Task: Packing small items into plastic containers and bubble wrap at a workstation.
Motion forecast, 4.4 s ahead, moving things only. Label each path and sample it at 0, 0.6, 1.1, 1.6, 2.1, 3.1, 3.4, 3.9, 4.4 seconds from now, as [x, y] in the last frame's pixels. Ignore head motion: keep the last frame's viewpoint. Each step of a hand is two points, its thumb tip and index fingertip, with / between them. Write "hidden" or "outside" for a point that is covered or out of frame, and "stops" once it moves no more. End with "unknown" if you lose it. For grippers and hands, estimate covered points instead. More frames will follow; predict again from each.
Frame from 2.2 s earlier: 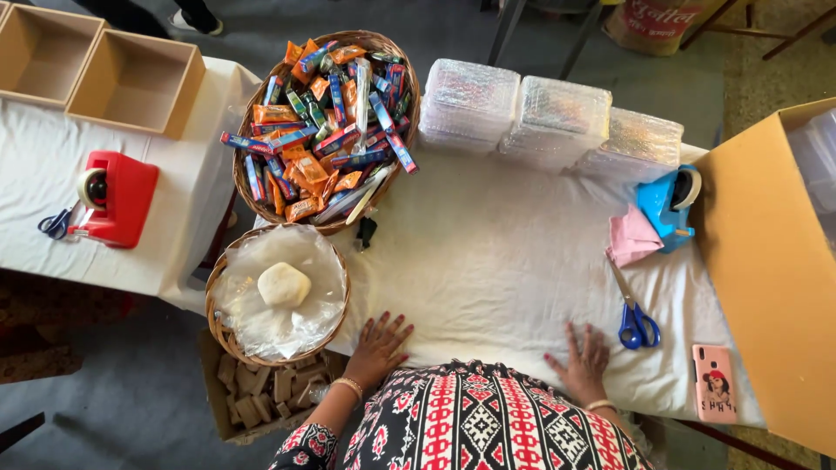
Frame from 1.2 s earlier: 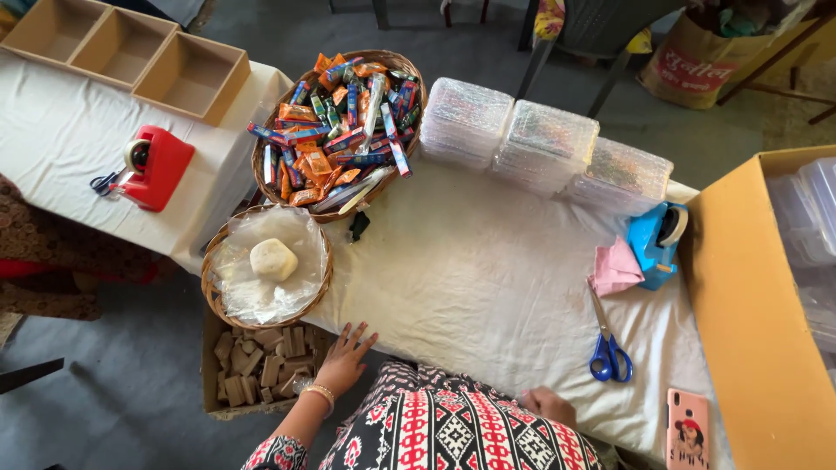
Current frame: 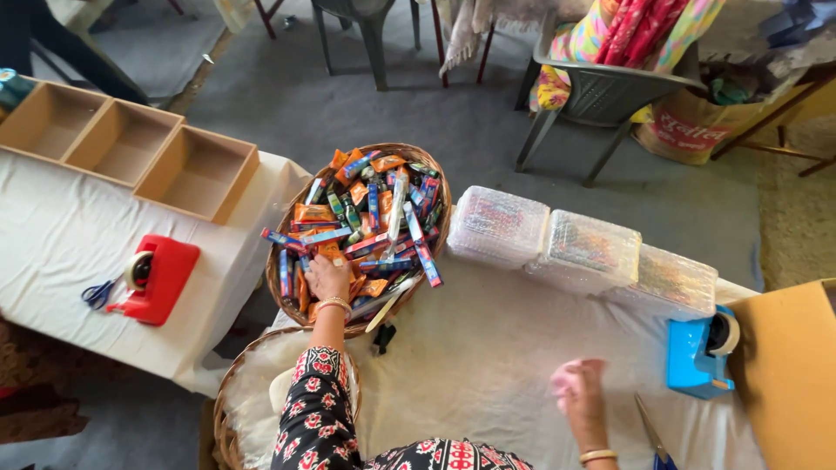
pink cloth: [570, 380] [499, 352] [453, 336] [501, 393] [533, 415] [523, 388] [466, 376] [533, 411] [544, 424]
orange soap packet: [330, 256] [421, 320] [482, 351] [475, 325] [467, 331] stops
blue toothpaste box: hidden hidden [384, 267] [384, 267] [384, 267] [413, 322] [492, 372] [449, 332] [450, 332]
left hand: [351, 261]/[324, 259] [410, 306]/[412, 295] [491, 356]/[487, 344] [481, 324]/[470, 319] [414, 315]/[414, 315] [400, 324]/[393, 317] [464, 374]/[462, 365] [444, 340]/[435, 339] [421, 323]/[417, 317]
right hand: [567, 384]/[566, 370] [509, 358]/[499, 348] [490, 351]/[470, 338] [519, 383]/[512, 388] [555, 408]/[548, 414] [537, 388]/[538, 377] [451, 401]/[447, 365] [517, 409]/[524, 391] [534, 422]/[542, 398]

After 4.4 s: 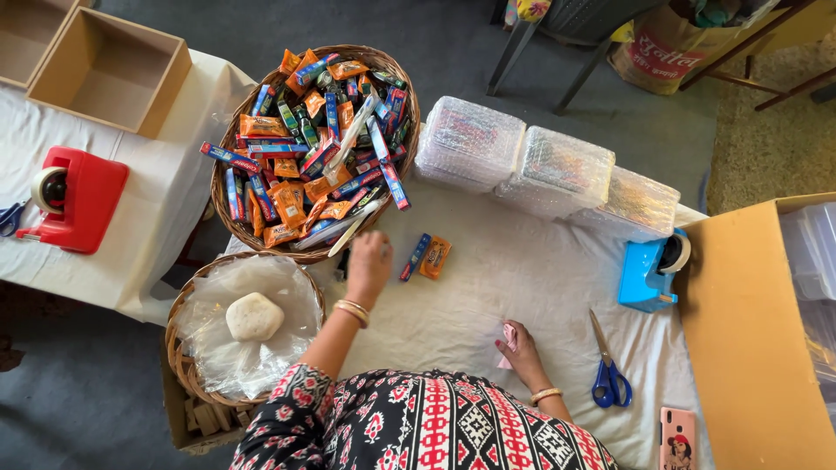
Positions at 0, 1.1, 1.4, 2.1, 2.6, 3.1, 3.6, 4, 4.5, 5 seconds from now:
pink cloth: [507, 343] [510, 338] [494, 304] [481, 336] [501, 356] [502, 356] [502, 355] [503, 356] [504, 356] [507, 317]
small dark green bottle: hidden [352, 174] [416, 252] [435, 297] [397, 239] [395, 252] stops
blue and red toothpaste box: [395, 185] [395, 185] [395, 185] [395, 185] [395, 185] [396, 182] [366, 181] [355, 177] [355, 177] hidden
left hand: [389, 248]/[386, 242] [365, 176]/[355, 175] [414, 246]/[413, 226] [419, 290]/[419, 283] [398, 273]/[401, 261] [396, 214]/[414, 194] [373, 205]/[381, 199] [301, 199]/[310, 186] [349, 238]/[355, 230] [349, 156]/[348, 155]
right hand: [497, 342]/[506, 321] [501, 337]/[505, 320] [496, 294]/[494, 279] [478, 316]/[467, 322] [494, 343]/[497, 336] [495, 345]/[499, 338] [494, 348]/[498, 336] [495, 348]/[499, 337] [496, 348]/[500, 338] [503, 309]/[510, 303]

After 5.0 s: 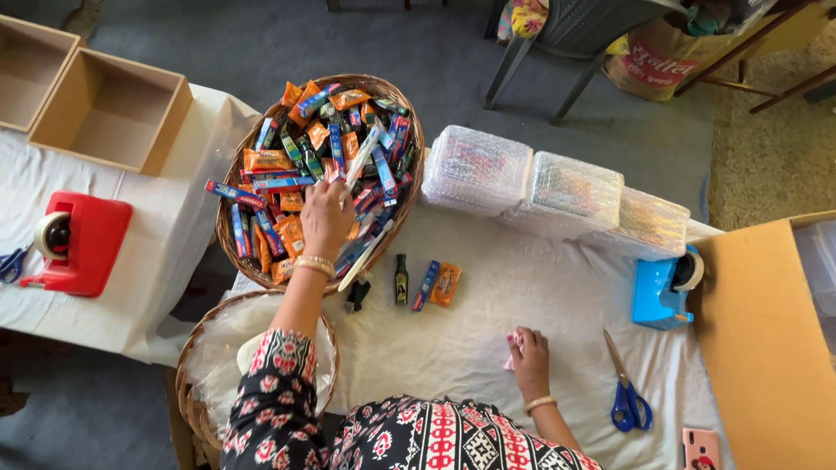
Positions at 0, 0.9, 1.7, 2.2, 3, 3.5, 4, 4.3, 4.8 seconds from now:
left hand: [347, 195]/[345, 194] [311, 196]/[308, 186] [358, 177]/[372, 146] [326, 197]/[332, 181] [377, 211]/[373, 172] [371, 192]/[365, 172] [360, 193]/[351, 180] [397, 215]/[402, 205] [302, 178]/[265, 171]

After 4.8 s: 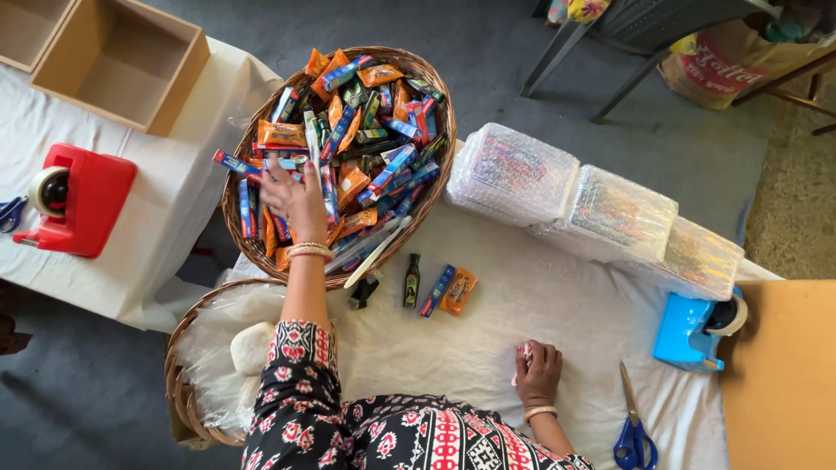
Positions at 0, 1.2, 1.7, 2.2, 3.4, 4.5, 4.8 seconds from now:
pink cloth: [525, 355] [523, 360] [524, 359] [521, 362] [516, 348] [493, 426] [513, 396]
small white bottle: hidden hidden hidden hidden [252, 209] [486, 395] [500, 386]
left hand: [311, 166]/[272, 154] [314, 175]/[302, 168] [339, 184]/[323, 158] [271, 206]/[255, 200] [265, 216]/[241, 204] [477, 364]/[476, 349] [506, 389]/[503, 372]
right hand: [519, 353]/[527, 345] [517, 355]/[526, 347] [519, 356]/[528, 347] [518, 354]/[526, 347] [508, 335]/[519, 331] [493, 378]/[472, 376] [517, 354]/[504, 361]

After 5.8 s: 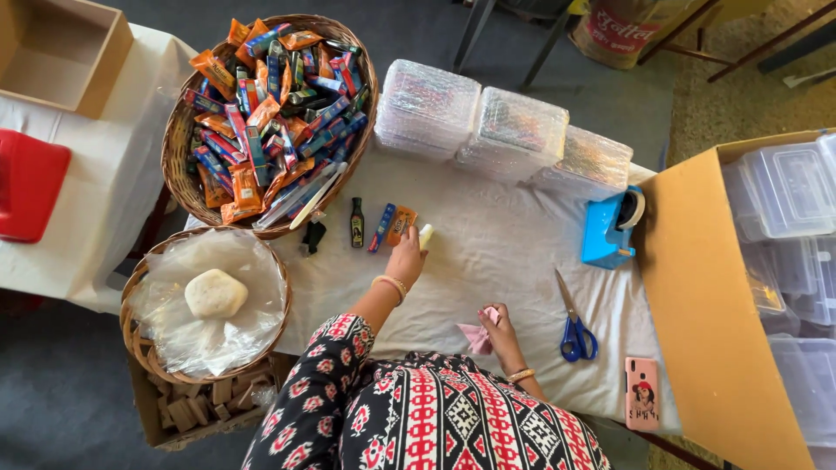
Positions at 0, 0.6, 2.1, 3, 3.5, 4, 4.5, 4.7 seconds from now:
pink cloth: [479, 333] [514, 312] [539, 291] stops
white stone: [216, 294] [216, 294] [213, 279] [224, 291] [236, 290] stops
clear plastic bag: hidden hidden [206, 328] [120, 339] [247, 316] [382, 285] [434, 279] [439, 275]
left hand: [427, 251]/[415, 236] [375, 309]/[364, 301] [207, 338]/[153, 324] [131, 370]/[119, 349] [201, 328]/[213, 308] [360, 275]/[344, 257] [436, 284]/[411, 241] [427, 283]/[415, 249]
right hand: [480, 313]/[483, 308] [515, 312]/[523, 297] [216, 305]/[202, 254] [237, 317]/[199, 279] [256, 312]/[238, 264] [405, 276]/[411, 261] [441, 286]/[453, 283] [470, 278]/[457, 288]

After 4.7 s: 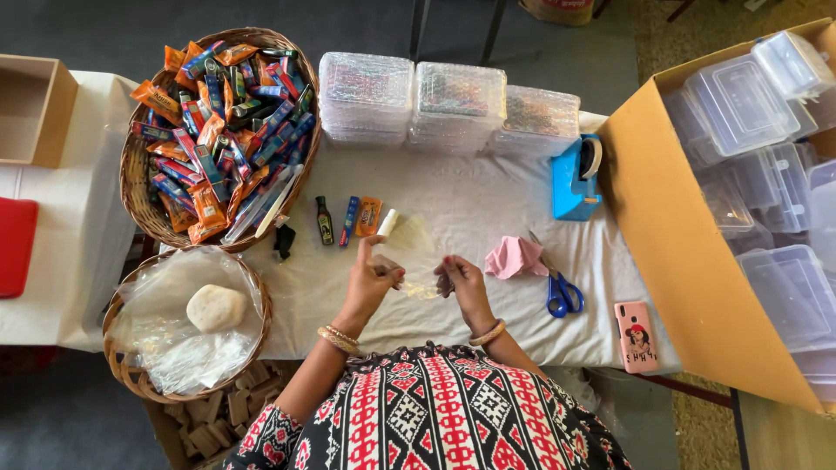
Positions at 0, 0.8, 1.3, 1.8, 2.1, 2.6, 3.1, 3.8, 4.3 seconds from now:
pink cloth: [515, 257] [515, 257] [515, 257] [515, 257] [515, 257] [515, 257] [515, 257] [435, 249] [433, 266]
clear plastic bag: [415, 261] [427, 248] [433, 243] [430, 243] [427, 244] [431, 253] [436, 267] [420, 279] [422, 279]
left hand: [403, 270]/[386, 240] [406, 266]/[403, 254] [417, 250]/[408, 248] [402, 227]/[399, 229] [397, 231]/[394, 231] [409, 238]/[405, 236] [419, 292]/[420, 271] [409, 309]/[414, 288] [403, 307]/[418, 283]
right hand: [447, 259]/[438, 272] [455, 241]/[456, 240] [452, 249]/[460, 252] [442, 269]/[449, 251] [439, 285]/[441, 259] [441, 284]/[440, 264] [468, 254]/[482, 242] [419, 268]/[406, 250] [428, 277]/[413, 262]

